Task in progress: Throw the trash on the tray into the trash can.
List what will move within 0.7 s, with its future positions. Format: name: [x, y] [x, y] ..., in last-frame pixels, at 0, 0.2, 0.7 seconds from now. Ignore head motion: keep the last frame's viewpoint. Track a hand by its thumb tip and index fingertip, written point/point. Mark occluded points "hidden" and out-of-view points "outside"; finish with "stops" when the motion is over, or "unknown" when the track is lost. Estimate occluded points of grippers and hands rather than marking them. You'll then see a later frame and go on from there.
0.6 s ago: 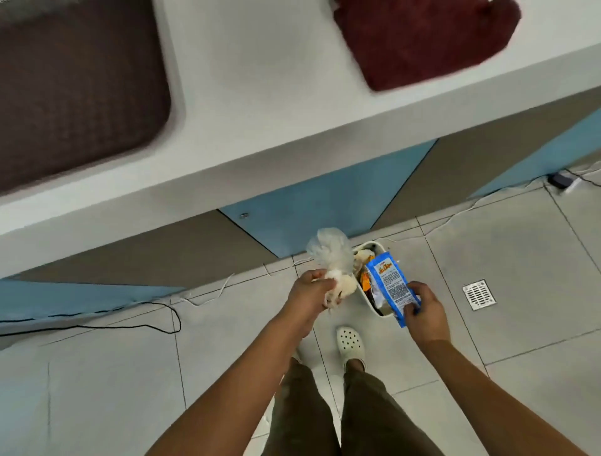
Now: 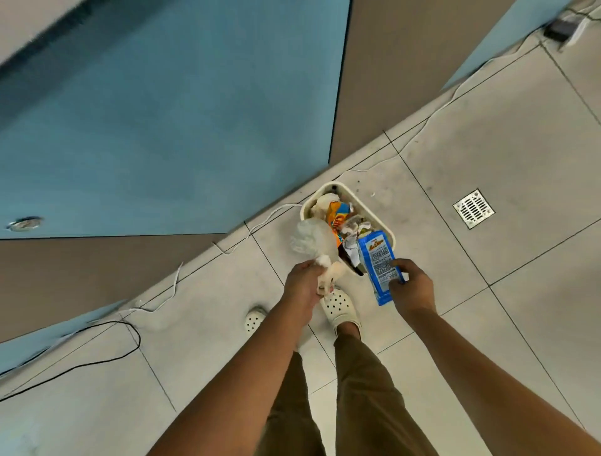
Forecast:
crumpled clear plastic bag and tissue bunch: [318, 251] [325, 225] [335, 213]
blue snack wrapper: [379, 266] [377, 256] [369, 245]
left hand: [324, 270]/[322, 265] [335, 244]/[334, 240] [345, 231]/[340, 229]
right hand: [395, 279]/[389, 263] [392, 272]/[384, 255] [390, 254]/[377, 241]

